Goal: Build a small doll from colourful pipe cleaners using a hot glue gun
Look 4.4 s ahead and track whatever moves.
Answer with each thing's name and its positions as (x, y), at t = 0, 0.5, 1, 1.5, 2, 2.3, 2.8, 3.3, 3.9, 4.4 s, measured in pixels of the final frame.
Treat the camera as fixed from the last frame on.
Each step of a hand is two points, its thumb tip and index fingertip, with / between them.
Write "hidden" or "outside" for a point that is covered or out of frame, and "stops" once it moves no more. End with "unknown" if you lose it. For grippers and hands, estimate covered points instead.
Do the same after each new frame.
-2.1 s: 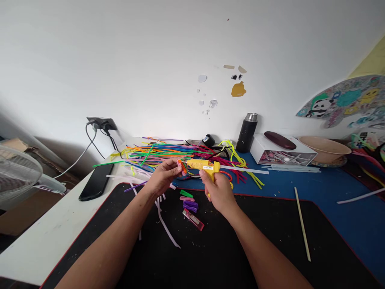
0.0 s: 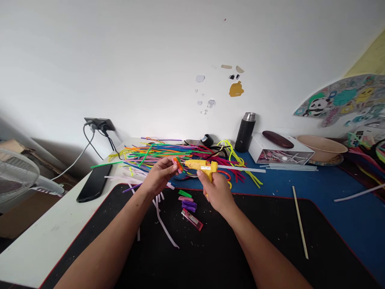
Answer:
right hand: (198, 169)/(205, 189) (198, 169)/(197, 182) (198, 169)/(199, 184) (197, 170)/(201, 186) stops

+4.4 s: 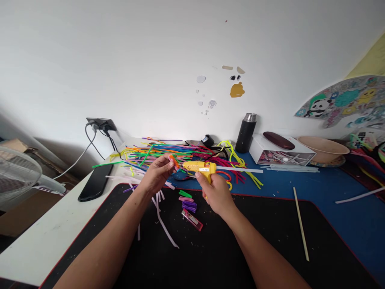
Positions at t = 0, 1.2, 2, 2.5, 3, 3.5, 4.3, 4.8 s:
left hand: (175, 162)/(173, 160) (173, 162)/(172, 159) (175, 164)/(175, 163) (175, 163)/(175, 163) (173, 162)/(172, 159) (173, 161)/(172, 159) (180, 168)/(180, 164) (181, 169)/(181, 164)

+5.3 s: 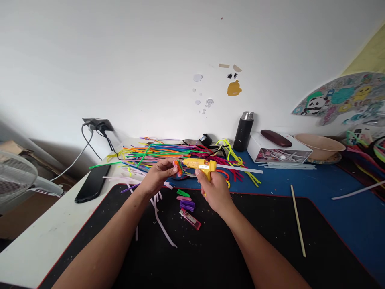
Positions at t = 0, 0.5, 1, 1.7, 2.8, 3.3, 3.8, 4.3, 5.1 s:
yellow hot glue gun: (203, 166) (203, 167) (202, 167) (201, 164) (215, 210) (211, 214) (208, 211) stops
orange and pink pipe cleaner doll body: (178, 168) (177, 166) (176, 166) (165, 157) (166, 158) (168, 159) (171, 161) (175, 162) (173, 149)
left hand: (179, 169)/(178, 165) (178, 168)/(178, 164) (178, 166)/(177, 163) (166, 157)/(166, 156) (168, 158)/(168, 158) (169, 159)/(169, 158) (172, 161)/(172, 160) (178, 163)/(177, 161) (175, 148)/(175, 149)
right hand: (196, 168)/(200, 184) (195, 168)/(202, 185) (195, 169)/(198, 184) (199, 165)/(196, 175) (217, 198)/(210, 216) (220, 211)/(225, 225) (239, 200)/(238, 194) (238, 194)/(240, 195) (232, 183)/(232, 183)

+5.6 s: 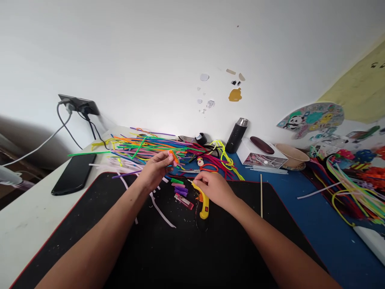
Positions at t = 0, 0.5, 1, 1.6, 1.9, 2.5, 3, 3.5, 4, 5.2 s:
orange and pink pipe cleaner doll body: (173, 158) (169, 156) (171, 157) (183, 166) (188, 171) (190, 173) (189, 172) (190, 173) (190, 174) (190, 180)
short green pipe cleaner piece: (177, 181) (168, 180) (171, 174) (199, 169) (205, 171) (205, 172) (205, 174) (206, 175) (204, 175) (207, 182)
left hand: (173, 157)/(171, 157) (170, 155)/(168, 155) (172, 156)/(171, 157) (187, 168)/(185, 165) (192, 173)/(189, 168) (195, 175)/(192, 170) (195, 176)/(192, 170) (195, 176)/(194, 171) (195, 175)/(196, 171) (195, 177)/(197, 170)
right hand: (195, 182)/(195, 186) (177, 181)/(178, 181) (179, 177)/(179, 179) (193, 166)/(193, 171) (195, 170)/(195, 174) (195, 171)/(194, 176) (195, 172)/(194, 176) (194, 172)/(195, 177) (193, 173)/(194, 177) (196, 170)/(195, 176)

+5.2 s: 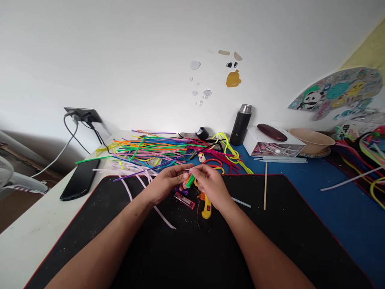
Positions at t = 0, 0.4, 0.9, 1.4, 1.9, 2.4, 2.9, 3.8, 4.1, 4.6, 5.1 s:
orange and pink pipe cleaner doll body: (186, 178) (190, 174) (190, 175) (190, 176) (189, 177) (189, 177) (190, 175) stops
short green pipe cleaner piece: (191, 181) (194, 176) (193, 175) (193, 177) (192, 178) (193, 179) (194, 174) (193, 169) stops
left hand: (190, 174)/(195, 167) (193, 177)/(195, 170) (196, 181)/(195, 171) (197, 184)/(195, 173) (196, 191)/(200, 169) (191, 175)/(193, 171) stops
right hand: (191, 167)/(193, 174) (195, 164)/(197, 170) (193, 164)/(195, 171) (191, 167)/(195, 174) (192, 166)/(196, 172) (193, 165)/(195, 171) (199, 161)/(199, 168) (193, 168)/(194, 170) (193, 168)/(195, 172) (194, 168)/(195, 173) (194, 169)/(196, 175)

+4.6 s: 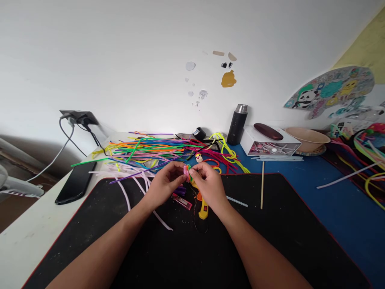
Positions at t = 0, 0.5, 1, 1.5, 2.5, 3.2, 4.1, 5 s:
orange and pink pipe cleaner doll body: (186, 173) (187, 173) (186, 172) (184, 170) (175, 162) stops
short green pipe cleaner piece: (189, 171) (190, 171) (189, 170) (188, 170) (179, 160) stops
left hand: (190, 175)/(187, 169) (189, 175)/(187, 170) (187, 176)/(187, 170) (186, 172)/(184, 167) (176, 163)/(174, 159) (174, 161)/(173, 158) (176, 163)/(176, 160) (177, 164)/(175, 161)

